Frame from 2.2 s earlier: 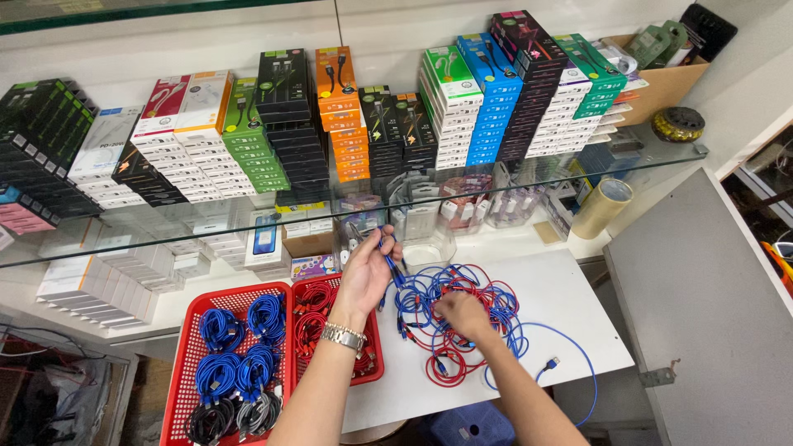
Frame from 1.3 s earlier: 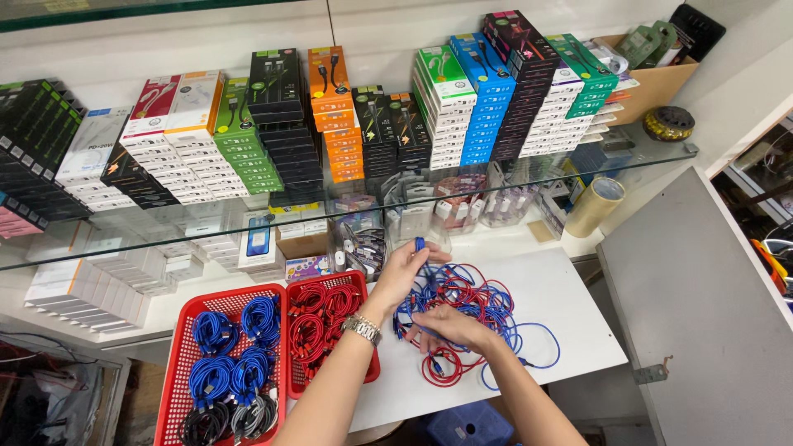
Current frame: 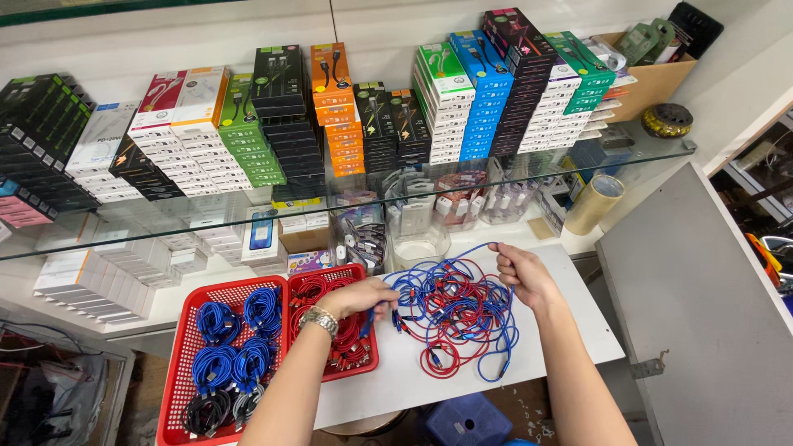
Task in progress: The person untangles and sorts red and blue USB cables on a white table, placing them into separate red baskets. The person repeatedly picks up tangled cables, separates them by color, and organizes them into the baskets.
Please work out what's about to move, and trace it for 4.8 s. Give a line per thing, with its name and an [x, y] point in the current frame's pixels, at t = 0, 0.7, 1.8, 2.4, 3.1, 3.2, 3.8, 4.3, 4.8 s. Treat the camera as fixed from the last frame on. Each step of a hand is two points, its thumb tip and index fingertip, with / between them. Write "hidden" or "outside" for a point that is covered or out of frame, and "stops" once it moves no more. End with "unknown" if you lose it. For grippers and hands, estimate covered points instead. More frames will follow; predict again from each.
blue braided USB cable: [375, 312] [333, 222] [370, 261] [368, 270] [361, 296] [359, 297] [341, 288] [307, 306] [260, 336]
left hand: [398, 292]/[392, 306] [305, 211]/[318, 201] [388, 264]/[383, 268] [355, 249]/[367, 254] [353, 273]/[360, 286] [351, 275]/[357, 283] [336, 291]/[327, 280] [298, 307]/[298, 291] [256, 348]/[237, 342]
right hand: [498, 246]/[487, 250] [464, 266]/[458, 267] [397, 302]/[394, 304] [381, 283]/[379, 294] [370, 276]/[365, 277] [366, 275]/[365, 276] [348, 278]/[350, 269] [322, 297]/[305, 287] [266, 324]/[258, 320]

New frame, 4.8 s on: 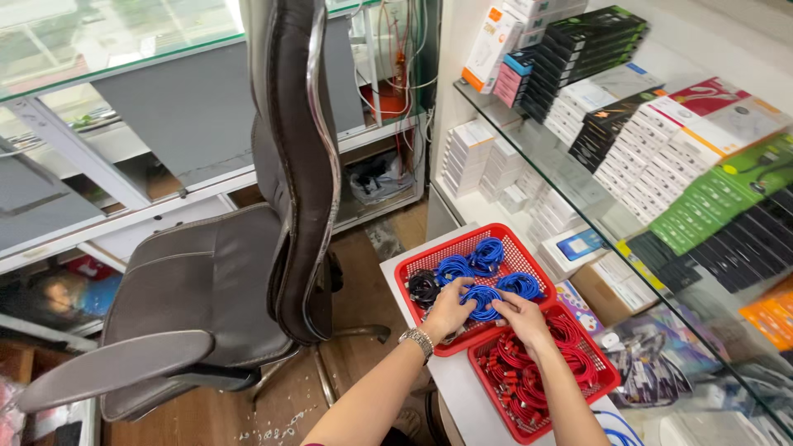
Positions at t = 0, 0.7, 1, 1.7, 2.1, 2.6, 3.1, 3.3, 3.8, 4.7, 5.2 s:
blue braided USB cable: [482, 302] [461, 301] [463, 305] stops
left hand: [471, 304]/[468, 285] [449, 302]/[449, 285] [451, 304]/[447, 293] [525, 317]/[523, 311] [582, 370]/[585, 365] outside outside outside outside [706, 408]/[709, 421] [687, 392]/[684, 406]
right hand: [494, 302]/[491, 291] [469, 299]/[477, 287] [467, 304]/[476, 290] [530, 315]/[531, 310] [589, 370]/[587, 361] outside outside outside outside outside outside

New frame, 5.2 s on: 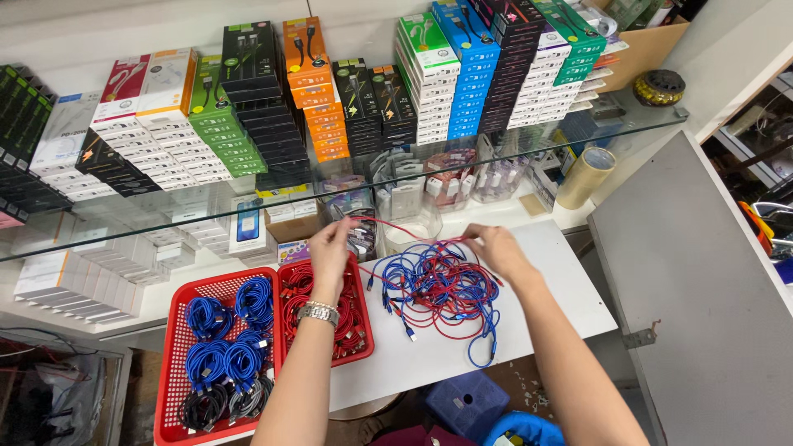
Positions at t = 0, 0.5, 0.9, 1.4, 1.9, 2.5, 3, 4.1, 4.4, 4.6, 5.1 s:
red braided USB cable: [403, 232] [437, 240] [456, 220] [439, 233] [436, 215] [399, 239] [398, 228] [381, 209] [427, 273] [437, 233] [392, 231]
left hand: [351, 220]/[362, 226] [431, 241]/[433, 249] [422, 267]/[429, 280] [427, 259]/[431, 270] [394, 230]/[400, 247] [399, 237]/[404, 246] [387, 210]/[399, 208] [408, 218]/[398, 222] [430, 266]/[423, 284] [418, 219]/[419, 236] [417, 244]/[405, 242]
right hand: [464, 242]/[464, 238] [448, 246]/[442, 242] [504, 222]/[503, 198] [469, 216]/[467, 215] [505, 205]/[506, 204] [427, 251]/[420, 256] [420, 277]/[409, 284] [451, 258]/[444, 253] [483, 221]/[484, 217] [462, 239]/[456, 230] [452, 250]/[451, 246]

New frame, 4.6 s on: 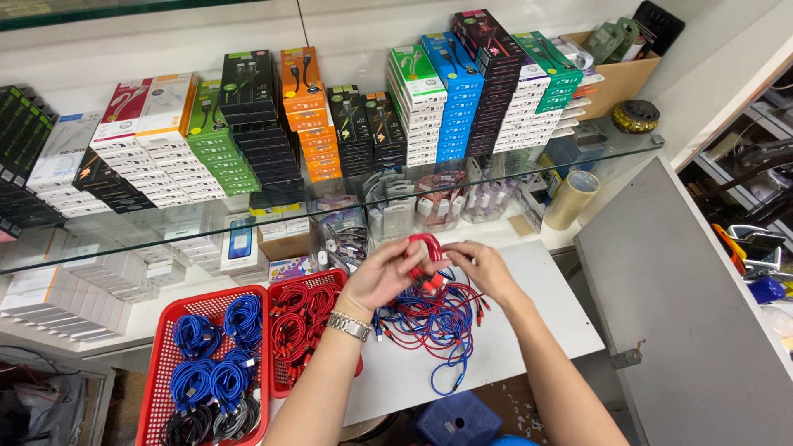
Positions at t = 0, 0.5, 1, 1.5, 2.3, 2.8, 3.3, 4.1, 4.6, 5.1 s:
red braided USB cable: [425, 250] [383, 248] [367, 231] [388, 246] [385, 223] [411, 280] [403, 240] [435, 275] [442, 284] [413, 283]
left hand: [405, 236]/[407, 253] [407, 261]/[396, 259] [382, 232]/[370, 239] [390, 249]/[380, 262] [393, 226]/[394, 230] [416, 262]/[415, 280] [411, 240]/[416, 245] [426, 278]/[430, 268] [434, 284]/[443, 274] [411, 276]/[401, 272]
right hand: [450, 256]/[444, 248] [440, 267]/[440, 263] [448, 255]/[440, 260] [479, 235]/[470, 239] [405, 303]/[402, 313] [452, 249]/[446, 250] [407, 297]/[403, 295] [438, 270]/[434, 262] [449, 283]/[438, 279] [425, 286]/[420, 279]

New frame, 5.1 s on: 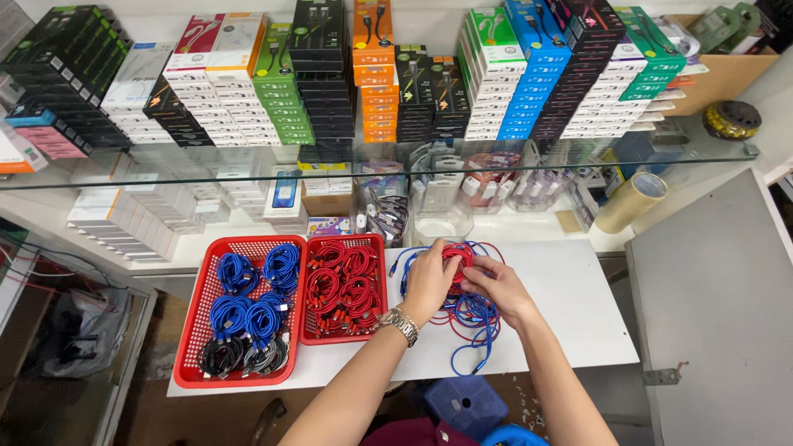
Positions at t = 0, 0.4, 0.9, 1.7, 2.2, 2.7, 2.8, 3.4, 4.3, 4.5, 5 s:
red braided USB cable: [457, 264] [395, 259] [357, 261] [368, 260] [358, 261] stops
blue braided USB cable: hidden hidden hidden hidden [454, 270] [462, 277] [462, 271] [465, 242] [526, 224] [508, 228] [450, 252]
left hand: [459, 257]/[448, 251] [381, 262]/[377, 250] [340, 258]/[336, 257] [363, 244]/[357, 240] [439, 260]/[437, 260] [449, 273]/[449, 269] [468, 278]/[465, 264] [468, 220]/[482, 224] [440, 247]/[434, 244] [485, 251]/[488, 245] [455, 218]/[473, 228]
right hand: [470, 270]/[465, 261] [409, 261]/[405, 259] [365, 266]/[367, 257] [375, 257]/[385, 246] [463, 271]/[462, 263] [476, 283]/[473, 278] [475, 270]/[474, 262] [486, 290]/[496, 267] [538, 212]/[527, 213] [515, 221]/[501, 223] [464, 266]/[454, 270]

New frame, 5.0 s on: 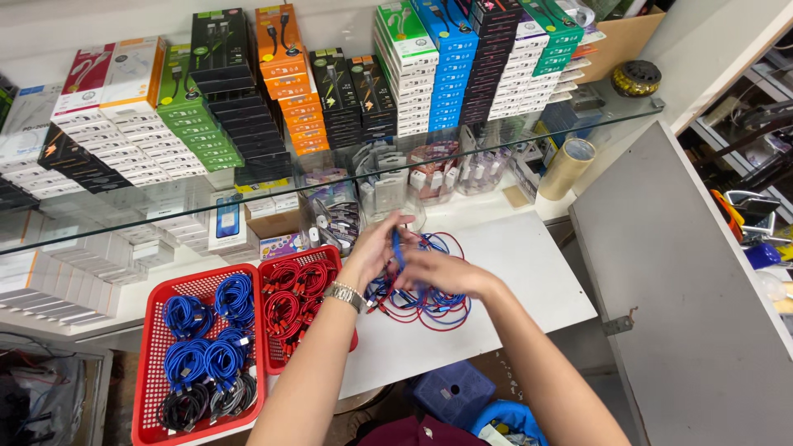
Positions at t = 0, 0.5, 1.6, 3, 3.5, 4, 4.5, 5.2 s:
blue braided USB cable: [398, 249] [372, 222] [373, 225] [347, 229] [355, 238] [417, 221] [367, 197] [375, 220]
left hand: [395, 215]/[414, 221] [351, 205]/[364, 218] [384, 208]/[393, 210] [309, 221]/[323, 226] [326, 226]/[331, 231] [448, 256]/[432, 236] [381, 211]/[383, 214] [382, 212]/[389, 215]
right hand: [412, 260]/[404, 265] [422, 241]/[416, 252] [425, 248]/[424, 250] [519, 218]/[538, 223] [542, 172]/[553, 177] [422, 198]/[411, 190] [444, 215]/[430, 220] [429, 247]/[421, 252]

